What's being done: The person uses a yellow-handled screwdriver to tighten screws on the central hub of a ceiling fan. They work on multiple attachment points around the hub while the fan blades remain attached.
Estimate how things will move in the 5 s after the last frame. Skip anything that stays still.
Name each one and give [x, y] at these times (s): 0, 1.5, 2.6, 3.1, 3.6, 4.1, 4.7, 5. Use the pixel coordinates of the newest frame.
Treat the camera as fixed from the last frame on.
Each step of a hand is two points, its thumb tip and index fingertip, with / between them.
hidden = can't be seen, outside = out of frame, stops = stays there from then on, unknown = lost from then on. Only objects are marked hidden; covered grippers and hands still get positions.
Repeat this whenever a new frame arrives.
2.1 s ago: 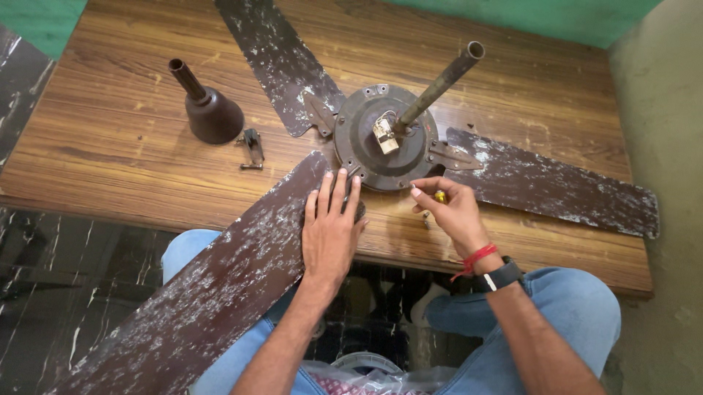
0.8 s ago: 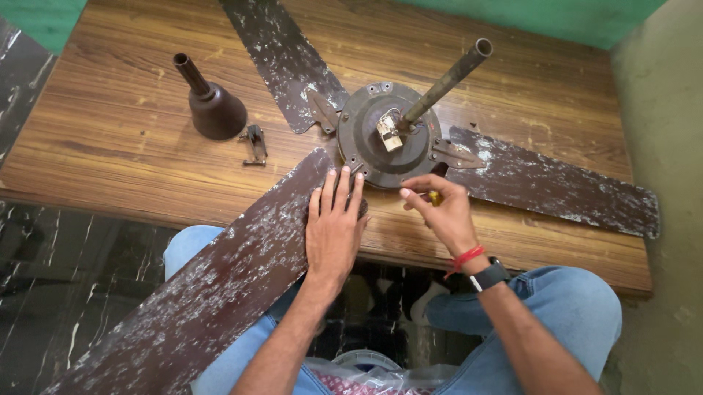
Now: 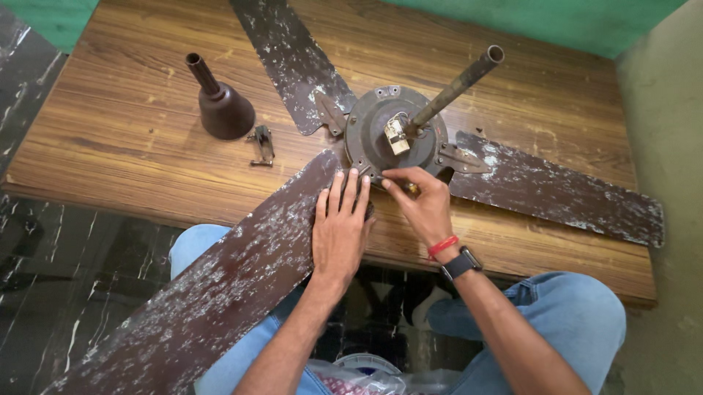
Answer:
yellow-handled screwdriver: [412, 188] [399, 186] [398, 180] [400, 181] [401, 183] [415, 184] [403, 160] [400, 158]
right hand: [387, 183]/[389, 172] [378, 178]/[377, 169] [371, 177]/[375, 167] [377, 179]/[379, 169] [378, 182]/[377, 170] [412, 182]/[410, 155] [406, 161]/[412, 128] [400, 158]/[415, 132]

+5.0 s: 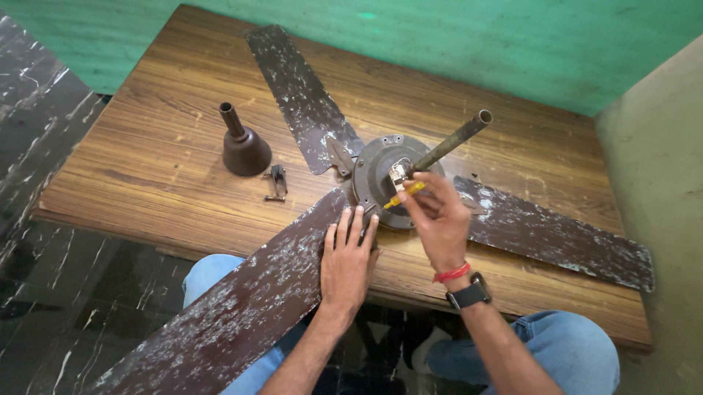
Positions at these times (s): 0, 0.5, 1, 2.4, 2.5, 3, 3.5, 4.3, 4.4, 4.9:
yellow-handled screwdriver: [403, 195] [401, 199] [400, 201] [392, 206] stops
right hand: [403, 196]/[417, 173] [403, 203]/[410, 186] [401, 205]/[409, 186] [396, 209]/[401, 195] [396, 208]/[401, 193] [398, 206]/[402, 189] [400, 206]/[404, 186] [400, 206]/[406, 191] stops

